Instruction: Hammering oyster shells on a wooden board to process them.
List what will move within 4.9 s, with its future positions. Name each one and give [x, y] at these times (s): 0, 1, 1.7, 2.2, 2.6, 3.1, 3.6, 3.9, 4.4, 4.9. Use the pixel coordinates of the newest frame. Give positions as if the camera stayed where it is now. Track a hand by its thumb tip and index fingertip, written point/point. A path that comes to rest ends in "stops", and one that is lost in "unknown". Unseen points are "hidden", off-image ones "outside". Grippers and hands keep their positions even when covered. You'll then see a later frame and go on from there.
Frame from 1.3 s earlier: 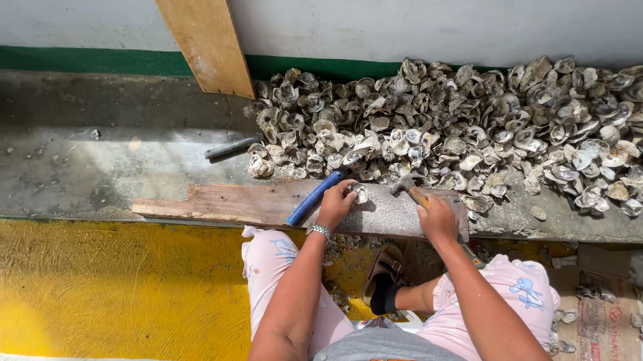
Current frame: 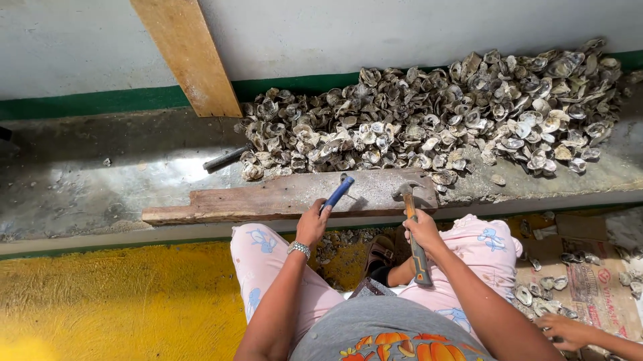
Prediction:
claw hammer with orange and black handle: [415, 237] [395, 230] [361, 189] [389, 191] [397, 194] stops
blue-handled punch tool: [335, 198] [323, 194] [323, 191] [320, 190] [318, 207] [325, 210] [304, 209] [322, 204] [300, 196] [307, 194]
small grey oyster shell: [348, 180] [348, 180] [348, 180] [348, 180] [348, 180] [347, 192] [360, 183] [356, 191] [455, 235] [552, 279]
left hand: [330, 206]/[326, 201] [319, 204]/[317, 197] [319, 204]/[318, 200] [317, 202]/[319, 207] [317, 205]/[329, 211] [322, 212]/[334, 219] [308, 210]/[316, 216] [322, 213]/[317, 211] [308, 208]/[307, 210] [312, 205]/[312, 211]
right hand: [404, 222]/[403, 213] [380, 216]/[380, 208] [348, 183]/[351, 182] [376, 185]/[385, 186] [358, 197]/[364, 166] [349, 184]/[343, 185] [364, 171]/[353, 179] [340, 199]/[355, 182] [414, 168]/[414, 169] [573, 279]/[565, 288]

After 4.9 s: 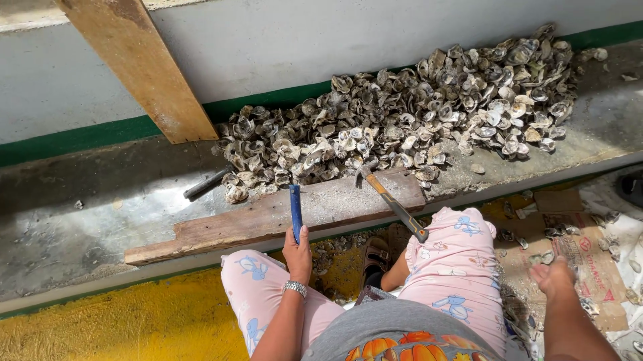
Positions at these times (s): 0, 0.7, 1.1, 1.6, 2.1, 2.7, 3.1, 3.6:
whitish oyster shell: hidden hidden [291, 160] [317, 137] [338, 187] [527, 242] hidden hidden
left hand: [304, 226]/[304, 231] [296, 227]/[302, 232] stops
right hand: [562, 257]/[555, 267] [363, 168]/[362, 166] [307, 181]/[295, 173] [321, 132]/[319, 128] [335, 184]/[332, 186] [538, 240]/[542, 241] [474, 178]/[475, 179] [318, 174]/[308, 172]

